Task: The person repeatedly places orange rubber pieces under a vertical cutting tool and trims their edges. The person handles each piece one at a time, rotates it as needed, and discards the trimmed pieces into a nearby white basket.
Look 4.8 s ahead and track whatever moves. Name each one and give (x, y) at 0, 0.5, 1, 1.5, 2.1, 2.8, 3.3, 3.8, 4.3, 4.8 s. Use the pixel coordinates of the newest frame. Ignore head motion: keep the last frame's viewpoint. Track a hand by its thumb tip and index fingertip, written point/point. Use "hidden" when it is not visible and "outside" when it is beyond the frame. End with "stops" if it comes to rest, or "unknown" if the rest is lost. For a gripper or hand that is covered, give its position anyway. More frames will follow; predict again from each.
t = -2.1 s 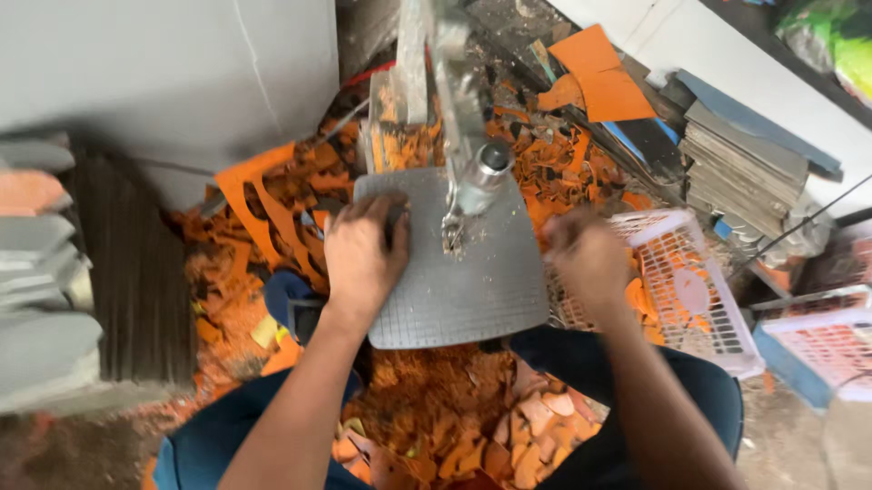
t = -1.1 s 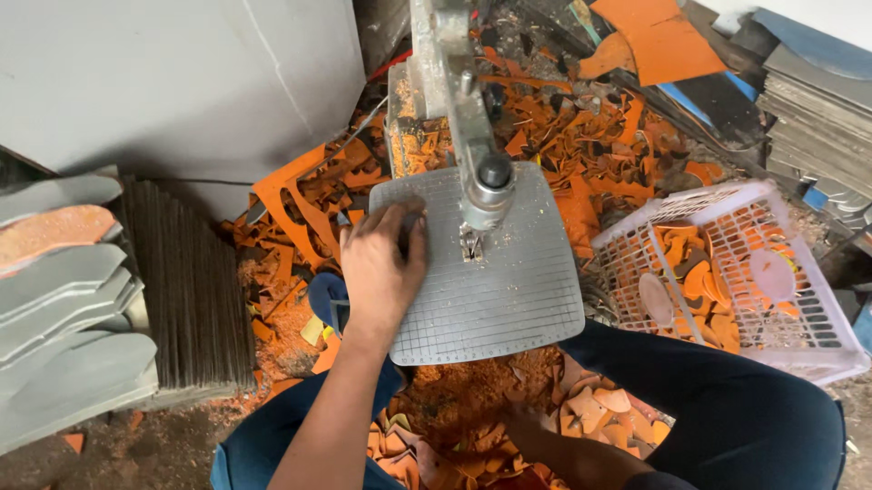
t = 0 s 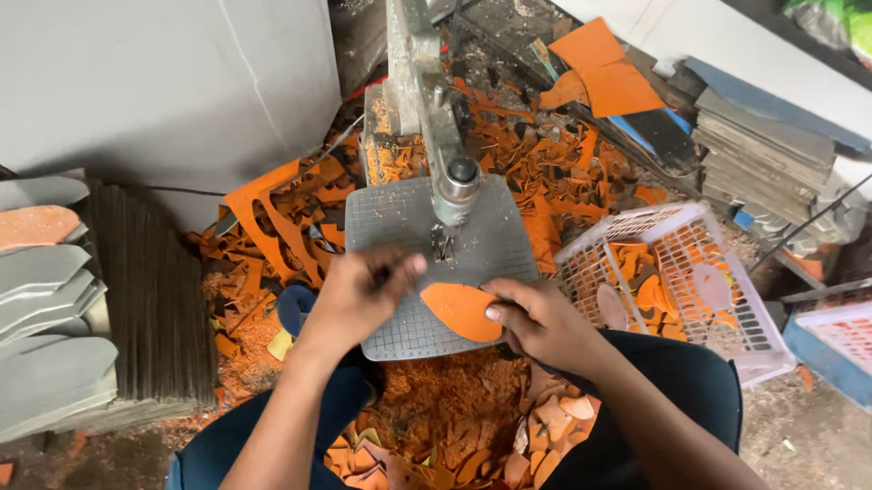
curved orange rubber piece: (462, 310) (498, 280) (457, 299) (448, 304) (444, 288) (434, 290) (431, 289) (434, 290) (436, 290) (431, 282)
left hand: (421, 263)/(415, 269) (443, 296)/(440, 282) (437, 320)/(434, 310) (422, 323)/(418, 287) (421, 304)/(419, 271) (407, 304)/(409, 277) (400, 300)/(410, 270) (399, 300)/(411, 268) (402, 297)/(418, 266) (401, 281)/(407, 248)
right hand: (482, 310)/(475, 305) (502, 303)/(507, 289) (474, 329)/(473, 282) (464, 334)/(466, 289) (460, 313)/(468, 277) (450, 310)/(462, 285) (444, 311)/(465, 291) (442, 314)/(465, 294) (437, 315)/(466, 295) (426, 307)/(460, 288)

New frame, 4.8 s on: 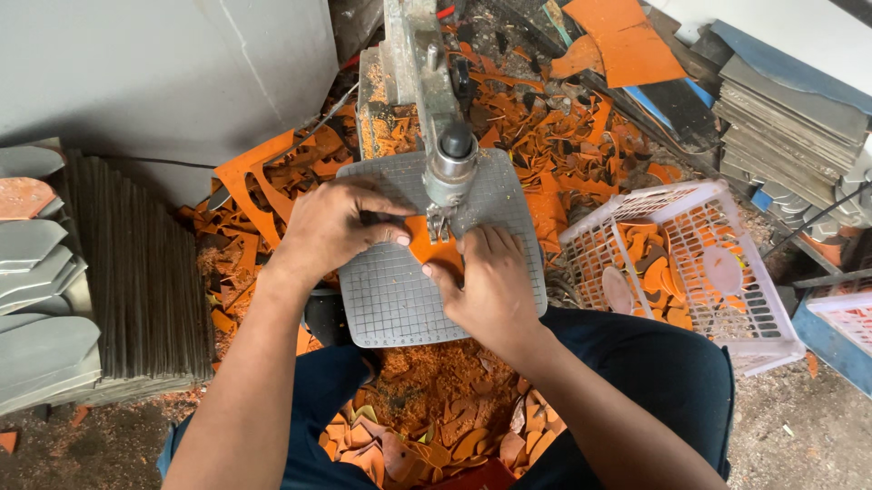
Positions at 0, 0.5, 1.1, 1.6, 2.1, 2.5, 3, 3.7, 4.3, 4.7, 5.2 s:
curved orange rubber piece: (433, 245) (432, 240) (438, 249) (441, 239) (441, 234) (440, 231) (437, 226) (436, 219) (438, 213) (437, 210) (431, 192)
left hand: (404, 244)/(410, 213) (404, 235)/(406, 205) (458, 297)/(401, 226) (459, 279)/(411, 215) (458, 276)/(411, 211) (454, 274)/(415, 207) (449, 273)/(419, 205) (440, 265)/(423, 200) (433, 258)/(429, 210) (431, 251)/(427, 219) (416, 210)/(421, 191)
right hand: (429, 269)/(461, 251) (425, 264)/(461, 246) (480, 295)/(470, 248) (490, 285)/(471, 246) (490, 279)/(473, 234) (488, 275)/(470, 227) (485, 272)/(471, 222) (486, 268)/(470, 222) (485, 267)/(472, 224) (485, 265)/(475, 225) (484, 256)/(473, 219)

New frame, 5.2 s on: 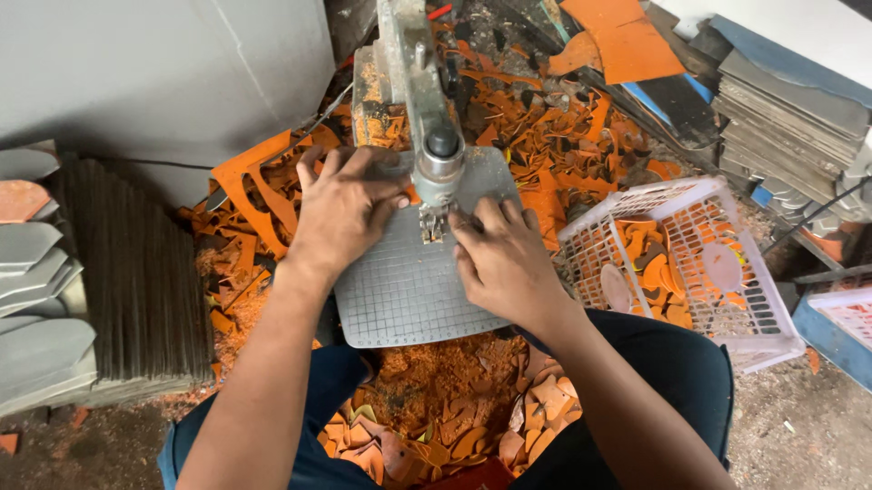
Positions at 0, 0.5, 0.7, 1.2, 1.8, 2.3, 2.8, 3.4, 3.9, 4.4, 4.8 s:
curved orange rubber piece: (416, 193) (458, 189) (462, 214) (516, 269) hidden hidden hidden hidden hidden hidden hidden
curved orange rubber piece: hidden hidden hidden hidden hidden hidden hidden hidden (472, 321) (469, 280) (486, 289)
left hand: (402, 210)/(408, 193) (401, 199)/(408, 159) (376, 193)/(374, 150) (373, 207)/(369, 170) (374, 200)/(367, 167) (354, 184)/(345, 143) (357, 188)/(348, 151) (361, 187)/(352, 151) (388, 235)/(396, 221) (437, 270)/(441, 265) (452, 281)/(454, 259)
right hand: (466, 254)/(455, 219) (470, 205)/(463, 182) (484, 224)/(476, 204) (549, 291)/(540, 263) (485, 371)/(479, 357) (421, 440)/(419, 430) (422, 440)/(420, 429) (426, 434)/(424, 424) (464, 315)/(457, 298) (496, 290)/(485, 265) (500, 293)/(496, 233)

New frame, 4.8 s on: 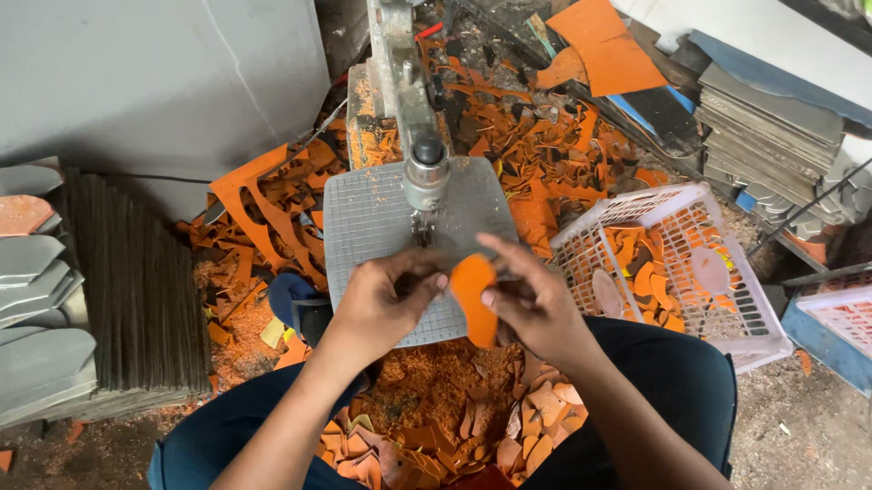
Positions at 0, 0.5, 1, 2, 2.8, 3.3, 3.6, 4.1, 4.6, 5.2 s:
curved orange rubber piece: (476, 295) (456, 270) (446, 283) (438, 269) (431, 271) (424, 273) (424, 272) (429, 269) (426, 268) (419, 263)
left hand: (444, 289)/(446, 269) (430, 300)/(409, 274) (406, 280)/(399, 267) (419, 282)/(406, 254) (420, 296)/(396, 260) (418, 297)/(388, 249) (422, 302)/(385, 249) (425, 306)/(392, 247) (419, 306)/(395, 243) (407, 298)/(395, 232)
right hand: (488, 299)/(484, 245) (491, 290)/(490, 245) (458, 317)/(463, 269) (447, 299)/(454, 260) (432, 303)/(453, 266) (441, 308)/(447, 262) (442, 306)/(446, 262) (442, 304)/(457, 264) (434, 301)/(454, 265) (425, 298)/(449, 265)

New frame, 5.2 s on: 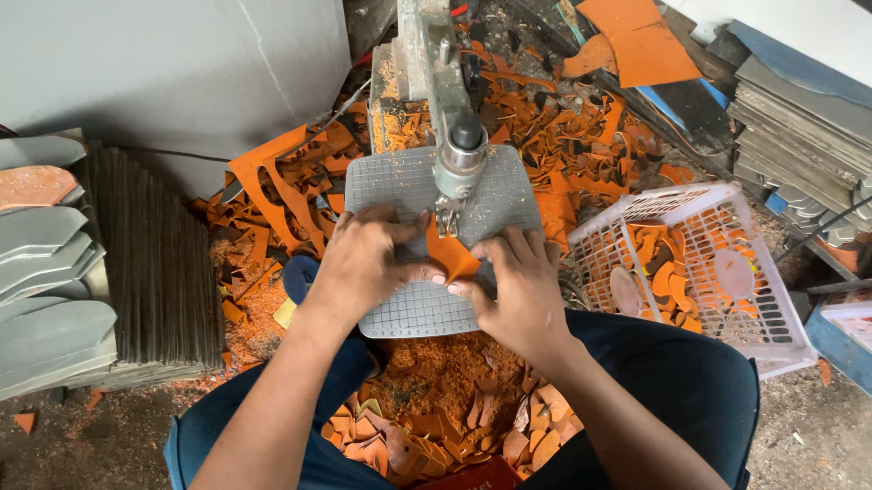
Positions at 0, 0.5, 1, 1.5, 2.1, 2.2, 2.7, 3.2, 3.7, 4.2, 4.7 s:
curved orange rubber piece: (450, 252) (448, 250) (444, 243) (441, 240) (437, 235) (436, 235) (436, 230) (433, 230) (431, 228) (431, 224) (424, 214)
left hand: (437, 285)/(427, 221) (434, 279)/(429, 227) (425, 272)/(427, 208) (421, 266)/(432, 197) (414, 256)/(430, 194) (413, 255)/(428, 195) (422, 262)/(422, 222) (438, 264)/(424, 216) (435, 260)/(420, 217) (431, 252)/(418, 212) (424, 240)/(413, 203)
right hand: (454, 285)/(478, 255) (448, 283)/(477, 254) (438, 278)/(474, 249) (428, 272)/(474, 236) (420, 271)/(466, 214) (418, 270)/(466, 214) (429, 268)/(472, 208) (484, 238)/(468, 214) (480, 235)/(469, 218) (480, 234)/(471, 219) (475, 215)/(474, 213)

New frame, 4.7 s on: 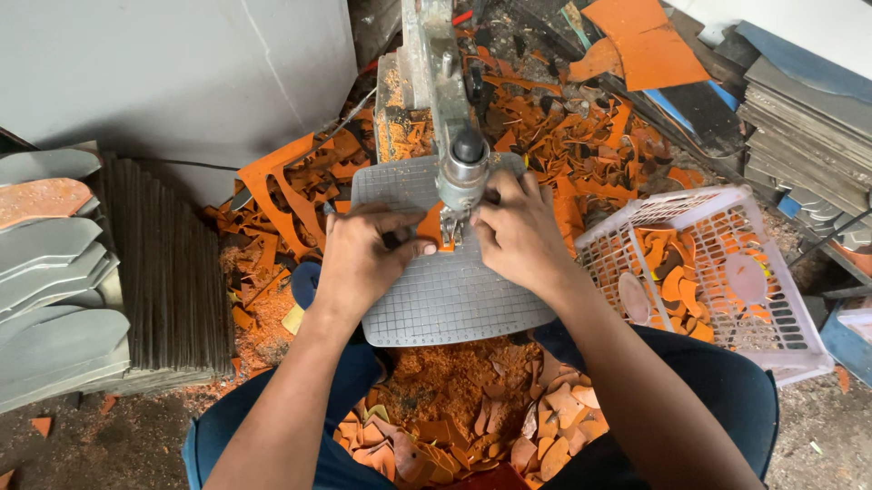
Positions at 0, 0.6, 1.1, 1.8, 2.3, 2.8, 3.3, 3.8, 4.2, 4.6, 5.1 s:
curved orange rubber piece: (433, 226) (432, 221) (433, 194) (537, 381) (688, 289) hidden hidden hidden hidden hidden hidden
curved orange rubber piece: hidden hidden hidden hidden hidden hidden hidden (456, 328) (474, 281) (499, 276) (482, 281)
left hand: (434, 252)/(422, 215) (431, 248)/(420, 213) (428, 210)/(418, 181) (418, 223)/(417, 198) (415, 216)/(416, 190) (406, 209)/(407, 181) (405, 197)/(407, 171) (420, 226)/(417, 220) (447, 270)/(445, 277) (473, 288)/(462, 259) (473, 309)/(468, 320)
right hand: (483, 226)/(482, 224) (489, 213)/(475, 207) (491, 190)/(493, 188) (573, 377)/(579, 369) (667, 299)/(695, 294) (480, 448)/(479, 441) (469, 417)/(469, 406) (478, 338)/(462, 315) (492, 312)/(490, 265) (514, 303)/(514, 269) (504, 297)/(506, 242)

